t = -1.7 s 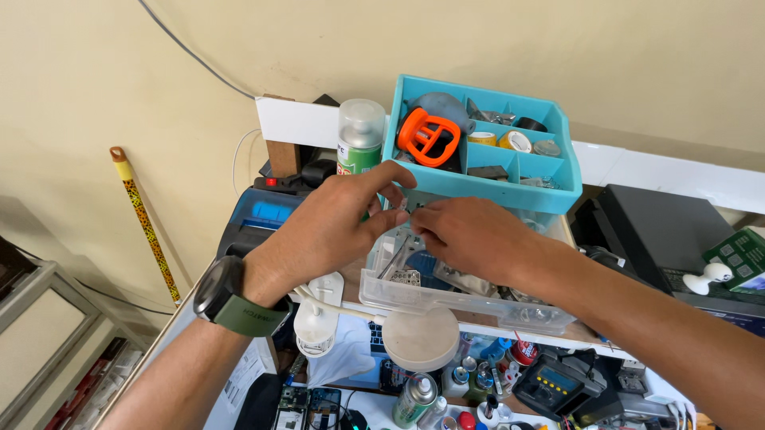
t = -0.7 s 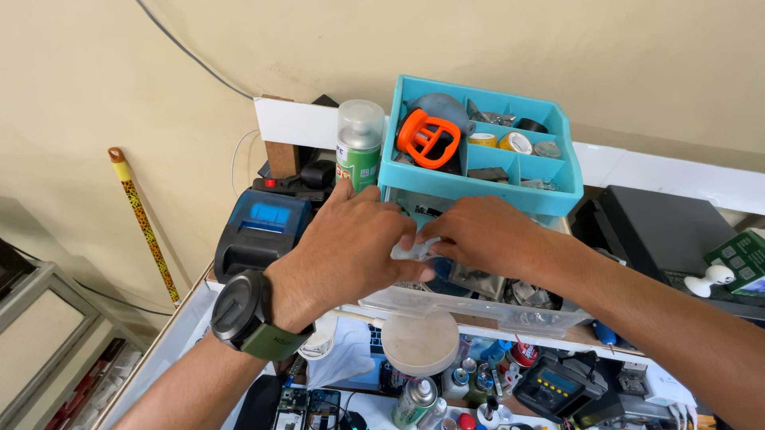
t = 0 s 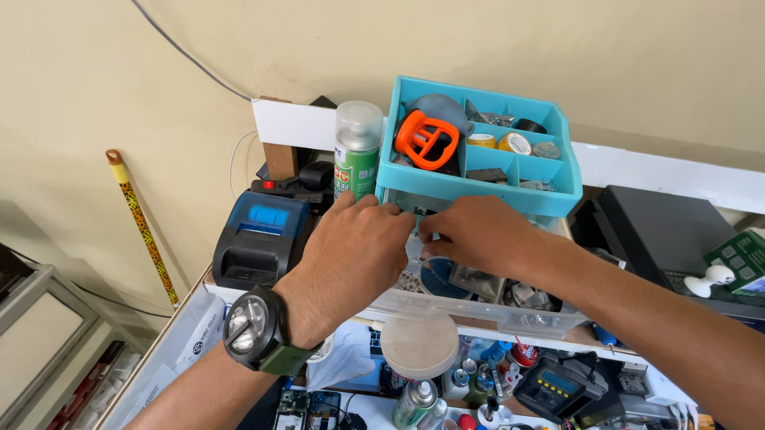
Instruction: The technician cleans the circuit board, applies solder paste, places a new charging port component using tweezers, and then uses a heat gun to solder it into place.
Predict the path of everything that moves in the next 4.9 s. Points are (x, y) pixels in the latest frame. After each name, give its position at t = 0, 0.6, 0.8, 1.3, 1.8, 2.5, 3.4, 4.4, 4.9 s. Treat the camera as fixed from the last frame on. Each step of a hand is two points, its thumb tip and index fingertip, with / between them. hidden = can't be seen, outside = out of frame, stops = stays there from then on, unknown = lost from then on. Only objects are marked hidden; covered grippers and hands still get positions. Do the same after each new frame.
clear plastic drawer: (471, 275) (471, 275) (471, 275) (471, 275) (471, 275) (471, 275) (475, 259) (483, 232) (471, 244)
small clear parts bag: hidden hidden hidden hidden hidden hidden (515, 183) (641, 294) outside
left hand: (393, 255)/(397, 248) (394, 255)/(399, 246) (392, 254)/(400, 245) (387, 255)/(399, 244) (392, 256)/(400, 242) (383, 259)/(388, 209) (398, 273)/(402, 238) (439, 235)/(424, 184) outside
right hand: (428, 247)/(423, 241) (425, 244)/(418, 234) (440, 233)/(431, 224) (442, 259)/(432, 241) (437, 242)/(429, 225) (427, 249)/(433, 244) (527, 213)/(535, 212) (649, 338)/(662, 329) outside

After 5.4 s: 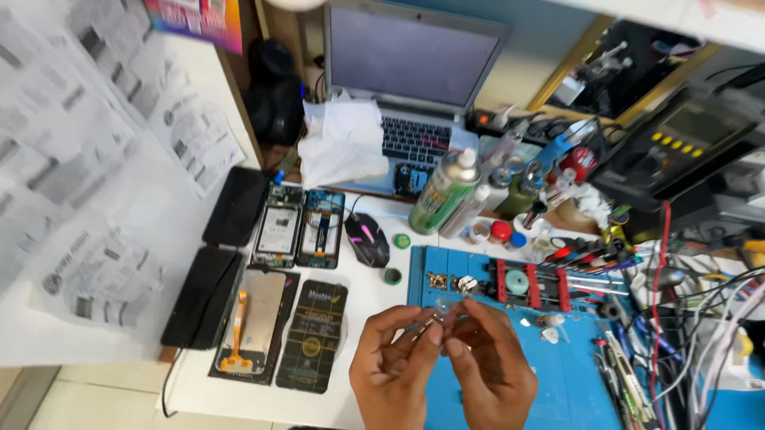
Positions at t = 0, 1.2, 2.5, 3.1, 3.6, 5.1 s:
small clear parts bag: (435, 320) (457, 339) (473, 320) (464, 329) (459, 336) hidden
left hand: (435, 334)/(422, 320) (453, 363)/(452, 351) (467, 357)/(466, 326) (472, 348)/(462, 324) (462, 355)/(456, 333) (450, 341)/(452, 324)
right hand: (456, 348)/(473, 308) (463, 366)/(467, 344) (482, 332)/(482, 326) (481, 344)/(477, 340) (473, 361)/(467, 358) (460, 334)/(446, 317)

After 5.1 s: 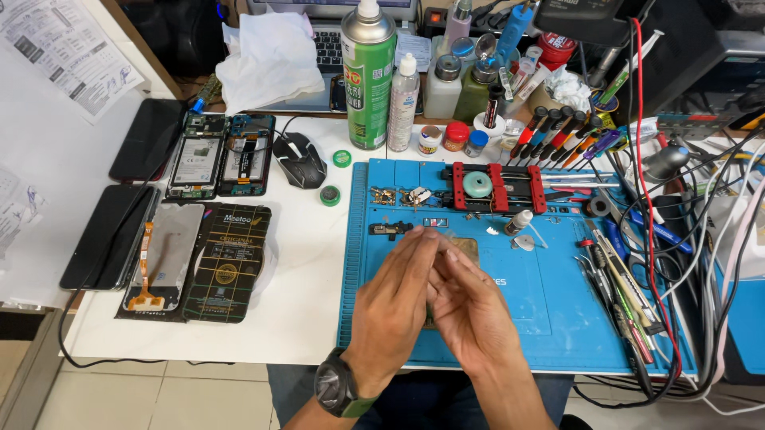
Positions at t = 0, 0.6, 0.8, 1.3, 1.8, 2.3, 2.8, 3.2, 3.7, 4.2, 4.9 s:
small clear parts bag: hidden (421, 244) (406, 250) (376, 261) stops
tiny metal charging port: hidden hidden hidden hidden hidden hidden (482, 301) (464, 295) (467, 302) (467, 294) (492, 293)
left hand: (433, 272)/(436, 247) (418, 270)/(411, 234) (387, 281)/(399, 256) (441, 334)/(434, 268) (448, 310)/(450, 273) (447, 304)/(458, 293) (452, 292)/(451, 290) (459, 302)/(460, 300) (460, 304)/(466, 300) (455, 304)/(459, 294) (431, 333)/(423, 324)
right hand: (450, 262)/(430, 242) (450, 259)/(439, 241) (507, 276)/(505, 264) (526, 294)/(525, 285) (497, 286)/(493, 283) (468, 300)/(462, 298) (491, 300)/(473, 288) (466, 315)/(470, 299) (469, 317)/(473, 303) (473, 306)/(474, 295) (499, 307)/(494, 293)

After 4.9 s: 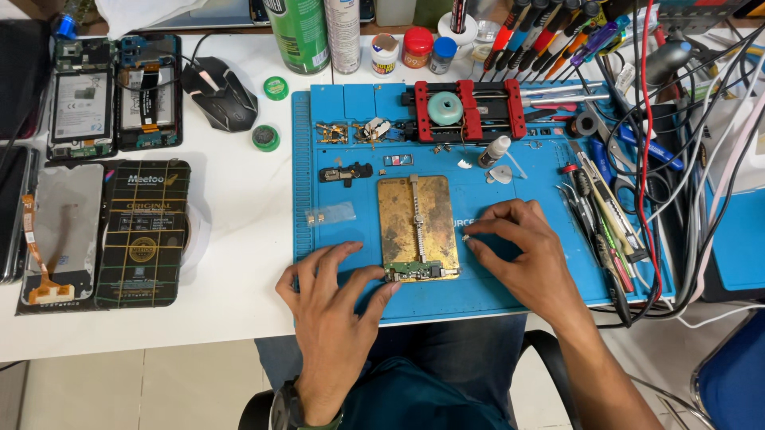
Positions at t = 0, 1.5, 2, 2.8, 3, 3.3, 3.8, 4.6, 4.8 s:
tiny metal charging port: (465, 238) (410, 277) (410, 276) (409, 277) (409, 277) (408, 277) (410, 277) hidden hidden
left hand: (397, 292)/(389, 282) (397, 291)/(393, 278) (397, 290)/(393, 277) (397, 291)/(393, 277) (397, 291)/(393, 278) (397, 291)/(393, 278) (398, 289)/(392, 278) (423, 285)/(423, 276) (422, 287)/(423, 277)
right hand: (473, 252)/(467, 238) (424, 287)/(423, 280) (425, 286)/(424, 272) (425, 288)/(425, 274) (426, 286)/(424, 274) (426, 286)/(424, 274) (425, 286)/(425, 274) (498, 268)/(499, 264) (496, 267)/(498, 263)

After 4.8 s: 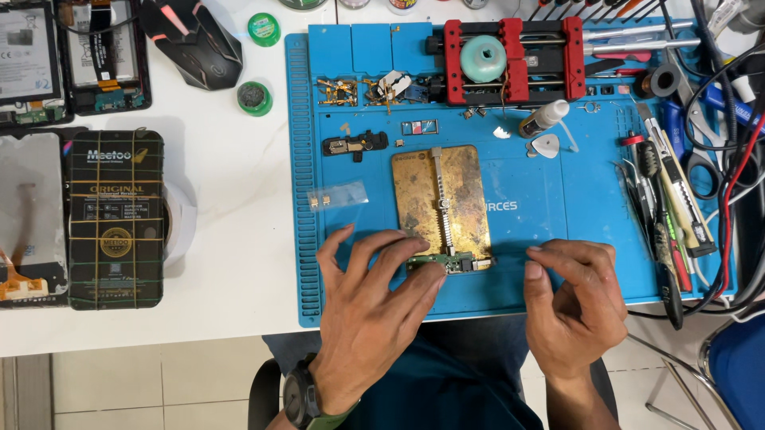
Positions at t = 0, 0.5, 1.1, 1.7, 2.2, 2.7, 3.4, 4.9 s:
right hand: (533, 266)/(535, 260) (531, 267)/(534, 261) (530, 266)/(532, 261) (524, 267)/(527, 261) (490, 201)/(486, 189) (494, 186)/(493, 176) (451, 151)/(448, 144) (455, 159)/(451, 150)

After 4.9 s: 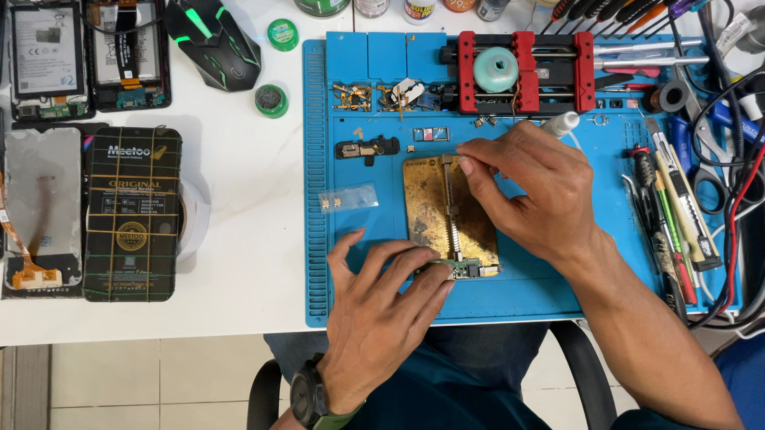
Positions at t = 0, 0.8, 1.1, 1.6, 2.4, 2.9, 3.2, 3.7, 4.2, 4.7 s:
left hand: (451, 289)/(450, 279) (450, 289)/(451, 280) (449, 291)/(452, 279) (450, 290)/(452, 279) (452, 292)/(453, 278) (452, 292)/(454, 279) (453, 289)/(452, 279) (458, 293)/(445, 258) (392, 287)/(397, 274) (391, 268)/(396, 270)
right hand: (466, 166)/(463, 157) (466, 168)/(463, 159) (466, 166)/(463, 159) (466, 169)/(463, 160) (467, 166)/(465, 160) (469, 168)/(465, 160) (468, 168)/(466, 159) (469, 168)/(466, 159) (473, 167)/(472, 156) (604, 116)/(599, 102)

